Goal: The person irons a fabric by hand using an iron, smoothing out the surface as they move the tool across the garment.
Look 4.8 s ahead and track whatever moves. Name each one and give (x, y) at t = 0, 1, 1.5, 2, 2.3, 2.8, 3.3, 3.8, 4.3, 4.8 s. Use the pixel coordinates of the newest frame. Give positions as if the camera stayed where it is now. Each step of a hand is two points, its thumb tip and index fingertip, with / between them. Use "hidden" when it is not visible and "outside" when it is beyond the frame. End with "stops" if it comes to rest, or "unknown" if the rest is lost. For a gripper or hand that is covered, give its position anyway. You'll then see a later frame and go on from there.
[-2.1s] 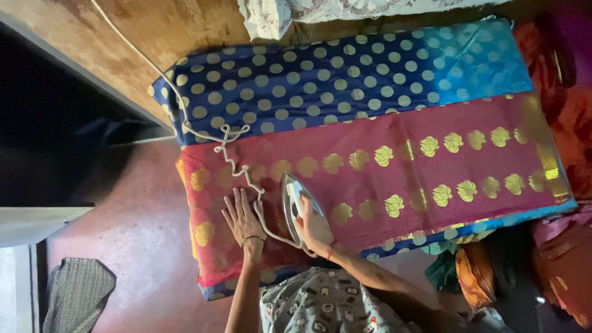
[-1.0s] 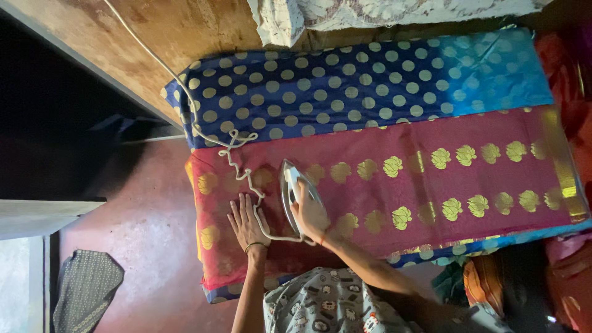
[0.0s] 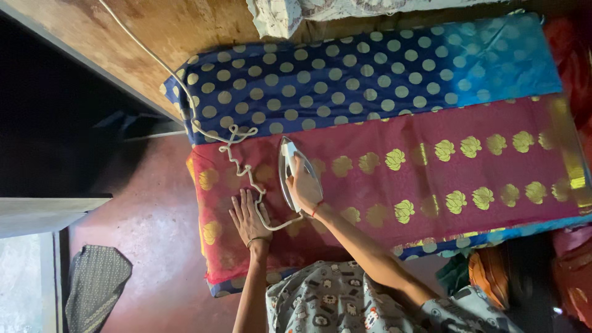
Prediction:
white and silver iron: (295, 174) (297, 181) (305, 205) (291, 180) (298, 192) (315, 177) (311, 197) (300, 191) (294, 179) (300, 191)
left hand: (260, 204)/(247, 190) (260, 205)/(247, 191) (268, 208)/(250, 191) (274, 209)/(253, 192) (272, 209)/(253, 192) (260, 211)/(249, 194) (259, 210)/(248, 193) (259, 209)/(248, 193) (258, 211)/(249, 193) (255, 215)/(250, 192)
right hand: (290, 176)/(297, 153) (294, 185)/(302, 162) (302, 213)/(307, 189) (283, 182)/(290, 160) (294, 199)/(299, 177) (311, 178)/(321, 155) (310, 203)/(317, 183) (296, 196)/(302, 174) (288, 180)/(294, 158) (295, 195)/(301, 171)

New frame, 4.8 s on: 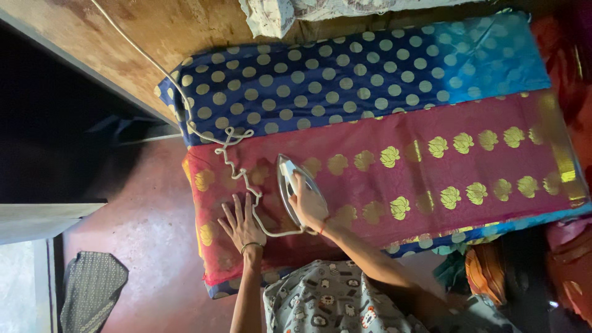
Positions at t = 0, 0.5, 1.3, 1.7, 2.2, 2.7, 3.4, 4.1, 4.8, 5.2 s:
white and silver iron: (297, 191) (289, 173) (295, 186) (294, 184) (297, 184) (288, 166) (333, 188) (376, 169) (360, 179) (343, 178)
maroon saree with gold lotus motifs: (383, 183) (383, 183) (383, 183) (382, 181) (357, 196) (390, 189) stops
left hand: (253, 217)/(247, 194) (253, 216)/(247, 194) (229, 220)/(204, 220) (195, 238)/(206, 251) (153, 259)/(153, 267) (250, 206)/(233, 191) (267, 206)/(245, 187) (306, 201)/(291, 183) (297, 201)/(280, 183) (288, 206)/(269, 189)
right hand: (292, 196)/(298, 172) (283, 175)/(288, 152) (290, 190)/(294, 165) (289, 188)/(293, 165) (292, 187)/(299, 162) (282, 165)/(290, 140) (332, 190)/(347, 174) (372, 171)/(387, 149) (356, 181)/(368, 157) (342, 180)/(351, 158)

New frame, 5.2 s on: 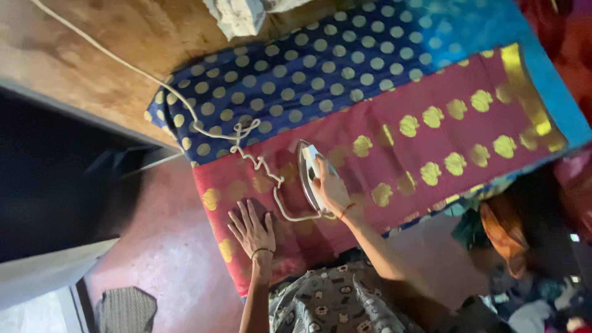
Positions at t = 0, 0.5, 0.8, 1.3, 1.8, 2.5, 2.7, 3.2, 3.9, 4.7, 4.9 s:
white and silver iron: (315, 178) (298, 167) (307, 195) (296, 183) (293, 187) (286, 184) (277, 172) (294, 200) (283, 182) (293, 200) (300, 212)
right hand: (315, 179)/(320, 157) (300, 165)/(302, 145) (308, 199)/(312, 176) (295, 182)/(296, 162) (292, 187)/(294, 166) (283, 184)/(285, 161) (275, 168)/(275, 147) (293, 203)/(293, 180) (280, 181)/(281, 161) (291, 202)/(293, 181) (299, 217)/(301, 195)

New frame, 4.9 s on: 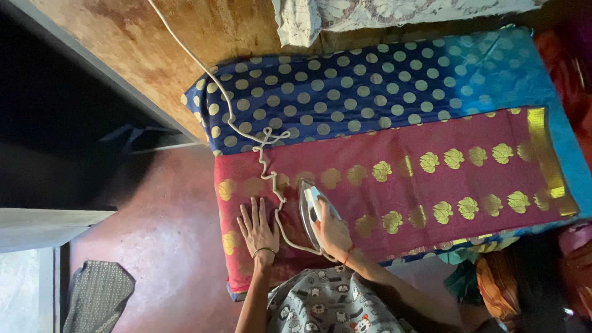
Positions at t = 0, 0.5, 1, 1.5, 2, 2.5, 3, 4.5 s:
white and silver iron: (316, 216) (305, 184) (302, 178) (315, 211) (303, 191) (287, 170) (306, 201) (308, 202)
right hand: (315, 220)/(321, 199) (301, 182)/(307, 163) (299, 174)/(305, 156) (315, 215)/(320, 192) (302, 192)/(301, 170) (287, 169)/(284, 149) (304, 204)/(305, 183) (306, 206)/(311, 182)

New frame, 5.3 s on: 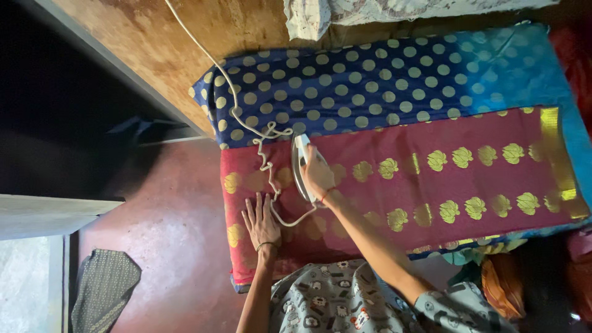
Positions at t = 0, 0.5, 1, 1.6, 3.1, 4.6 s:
white and silver iron: (307, 169) (332, 157) (339, 202) (331, 171) (331, 162) (311, 173)
right hand: (304, 164)/(309, 147) (331, 151)/(337, 134) (340, 207)/(349, 188) (329, 167)/(336, 150) (330, 157)/(336, 141) (312, 171)/(310, 153)

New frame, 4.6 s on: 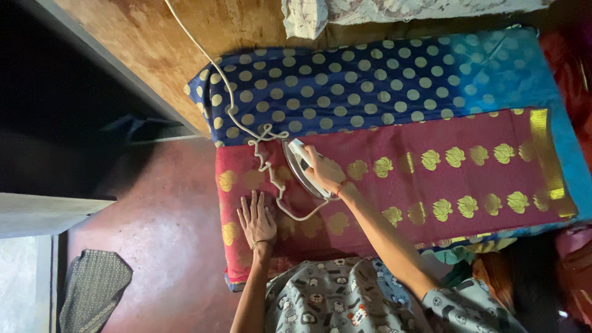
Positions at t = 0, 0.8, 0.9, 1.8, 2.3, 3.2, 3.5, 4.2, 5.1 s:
white and silver iron: (307, 169) (331, 211) (327, 209) (302, 193) (300, 192) (302, 193) (300, 194) (303, 194) (331, 176)
left hand: (266, 209)/(261, 192) (264, 209)/(259, 193) (264, 209)/(259, 193) (221, 234)/(228, 249) (212, 229)/(240, 237) (170, 248)/(167, 255) (154, 245)/(151, 251) (153, 234)/(146, 234) (212, 209)/(185, 207)
right hand: (309, 168)/(307, 150) (332, 218)/(334, 197) (331, 215)/(331, 194) (305, 196)/(303, 175) (305, 195)/(301, 174) (305, 196)/(302, 173) (304, 197)/(301, 173) (306, 197)/(301, 173) (332, 174)/(338, 154)

